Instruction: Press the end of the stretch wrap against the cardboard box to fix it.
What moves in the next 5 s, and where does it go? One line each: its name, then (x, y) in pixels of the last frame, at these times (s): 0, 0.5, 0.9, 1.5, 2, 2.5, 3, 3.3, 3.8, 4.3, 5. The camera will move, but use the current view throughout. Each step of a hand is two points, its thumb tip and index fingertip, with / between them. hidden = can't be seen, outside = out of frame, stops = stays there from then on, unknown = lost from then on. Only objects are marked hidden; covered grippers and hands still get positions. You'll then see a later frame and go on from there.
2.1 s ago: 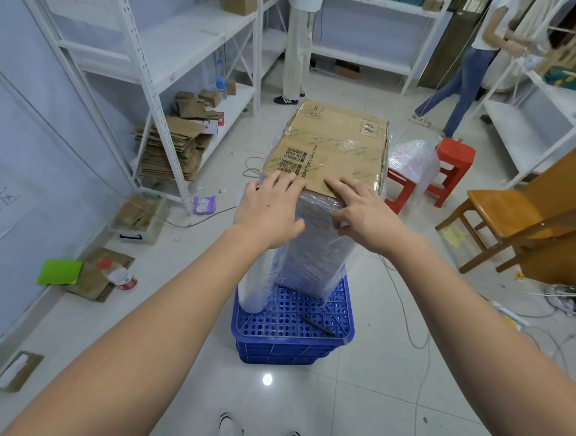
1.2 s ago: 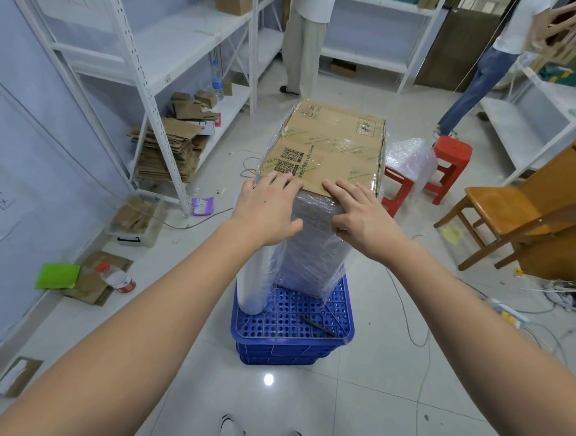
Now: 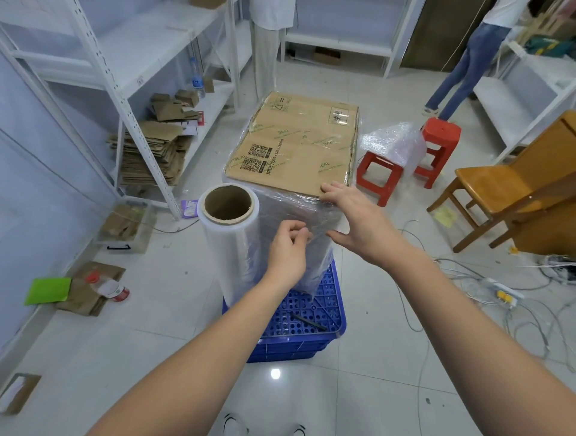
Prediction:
left hand: (302, 228)/(304, 226) (306, 232)/(310, 224) (299, 239)/(306, 222) (298, 242)/(302, 220) (308, 229)/(308, 211) (301, 224)/(307, 209) (303, 218)/(308, 207) (299, 212)/(305, 208) (304, 203)/(295, 195) (300, 227)/(293, 224) (295, 243)/(296, 249)
right hand: (328, 234)/(322, 197) (327, 234)/(322, 198) (324, 234)/(320, 201) (316, 227)/(318, 198) (316, 229)/(321, 192) (319, 228)/(320, 192) (318, 227)/(321, 193) (321, 226)/(321, 193) (320, 213)/(325, 197) (303, 206)/(326, 198) (292, 217)/(307, 186)

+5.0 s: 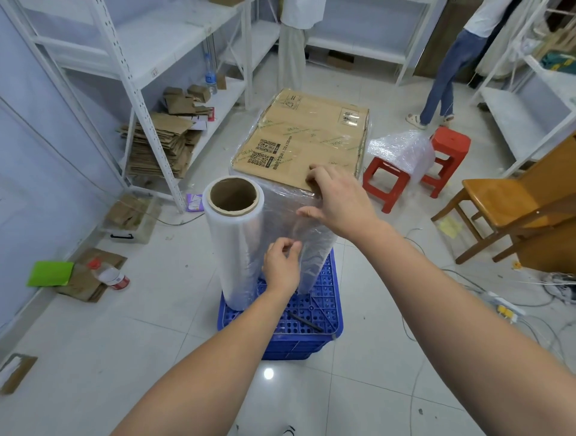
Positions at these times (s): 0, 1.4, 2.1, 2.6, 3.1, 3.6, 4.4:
left hand: (297, 241)/(298, 247) (287, 253)/(291, 261) (287, 250)/(287, 254) (293, 265)/(275, 258) (323, 244)/(331, 228) (308, 214)/(336, 166) (311, 210)/(347, 169)
right hand: (296, 214)/(313, 184) (290, 214)/(312, 180) (294, 226)/(314, 189) (291, 206)/(314, 188) (311, 229)/(328, 182) (314, 213)/(329, 186) (301, 233)/(294, 228)

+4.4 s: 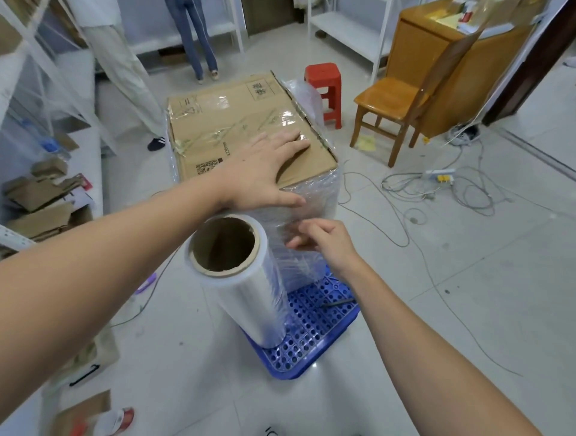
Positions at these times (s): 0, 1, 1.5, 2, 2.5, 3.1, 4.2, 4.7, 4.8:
right hand: (302, 230)/(291, 231) (317, 266)/(308, 273) (299, 277)/(297, 284) (314, 281)/(318, 284) (308, 283)/(309, 285) (307, 280)/(296, 277) (314, 292)/(319, 292) (305, 285)/(303, 287) (307, 278)/(307, 284)

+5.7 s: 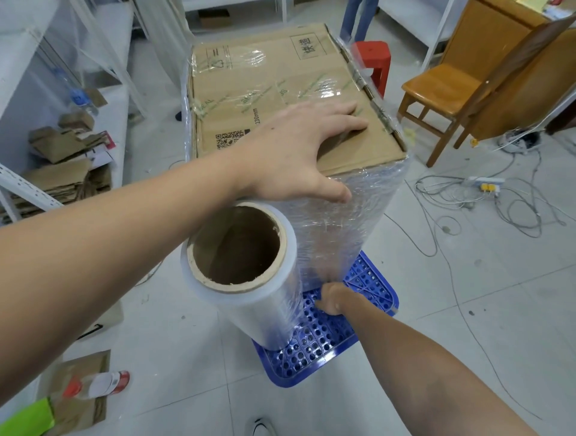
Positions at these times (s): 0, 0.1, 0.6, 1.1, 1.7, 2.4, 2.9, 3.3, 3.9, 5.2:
roll of clear stretch wrap: (252, 286) (252, 286) (252, 286) (252, 286) (252, 286) (262, 301) (264, 298) (264, 287) (264, 286) (267, 283)
left hand: (355, 192)/(364, 115) (353, 193)/(363, 114) (356, 194)/(364, 115) (360, 190)/(366, 114) (365, 161)/(354, 121) (248, 245)/(266, 261) (249, 243)/(263, 257) (243, 237)/(259, 254) (246, 241)/(259, 259) (247, 243)/(255, 263)
right hand: (318, 300)/(328, 296) (313, 299)/(322, 295) (320, 287)/(316, 292) (331, 258)/(318, 256) (321, 268)/(308, 243) (278, 318)/(287, 243) (292, 324)/(308, 265) (268, 327)/(298, 280) (292, 307)/(283, 313) (288, 292)/(277, 302)

